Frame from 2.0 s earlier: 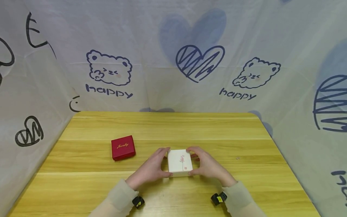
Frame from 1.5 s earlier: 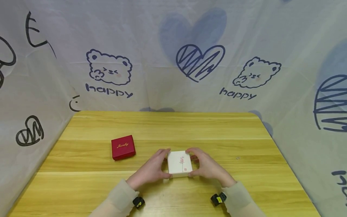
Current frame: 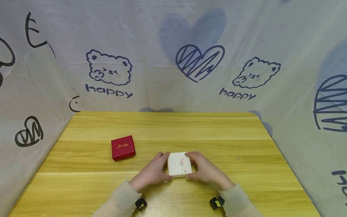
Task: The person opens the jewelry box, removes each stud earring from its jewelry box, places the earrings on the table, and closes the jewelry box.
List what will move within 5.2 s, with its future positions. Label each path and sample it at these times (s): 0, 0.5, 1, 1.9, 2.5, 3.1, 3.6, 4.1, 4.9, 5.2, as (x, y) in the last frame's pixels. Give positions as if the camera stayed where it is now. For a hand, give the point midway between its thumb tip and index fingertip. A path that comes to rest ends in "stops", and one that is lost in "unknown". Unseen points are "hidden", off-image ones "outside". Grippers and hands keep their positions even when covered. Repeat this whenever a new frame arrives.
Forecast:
white jewelry box: (179, 164) (183, 164) (197, 160) (217, 157) (220, 156) stops
left hand: (170, 162) (173, 161) (186, 158) (204, 159) (209, 161) (211, 162) (207, 160) (191, 157) (155, 151) (142, 147)
right hand: (184, 162) (186, 161) (199, 158) (218, 155) (222, 156) (223, 155) (223, 152) (209, 149) (180, 149) (170, 148)

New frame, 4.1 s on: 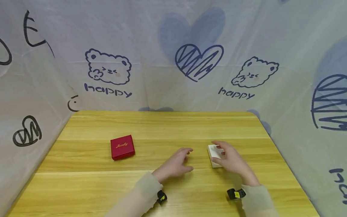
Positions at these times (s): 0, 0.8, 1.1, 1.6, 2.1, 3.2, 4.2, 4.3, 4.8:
red box lid with gold lettering: (123, 145) (123, 145) (123, 145) (123, 145) (123, 145) (123, 147) (134, 151) (136, 151) (148, 152)
red box base with black insert: (124, 156) (124, 156) (124, 156) (124, 156) (124, 156) (127, 157) (136, 163) (138, 164) (150, 165)
left hand: (191, 156) (155, 150) (141, 146) (123, 143) (118, 144) (121, 147) (131, 150) (133, 150) (144, 151)
right hand: (209, 148) (179, 148) (170, 147) (157, 147) (148, 147) (140, 146) (142, 148) (144, 148) (156, 149)

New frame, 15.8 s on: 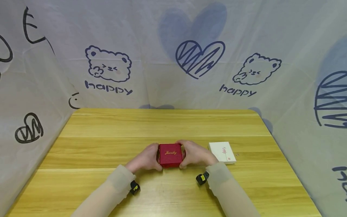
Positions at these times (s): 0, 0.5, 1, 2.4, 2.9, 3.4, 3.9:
red box lid with gold lettering: (171, 153) (171, 153) (171, 152) (178, 132) (180, 129) stops
red box base with black insert: (171, 166) (171, 166) (171, 166) (169, 158) stops
right hand: (176, 152) (175, 153) (176, 152) (181, 135) (181, 134) (182, 132) (183, 129)

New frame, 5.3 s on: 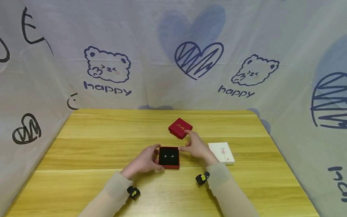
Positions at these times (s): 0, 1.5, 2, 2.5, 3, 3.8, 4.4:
right hand: (180, 137) (173, 153) stops

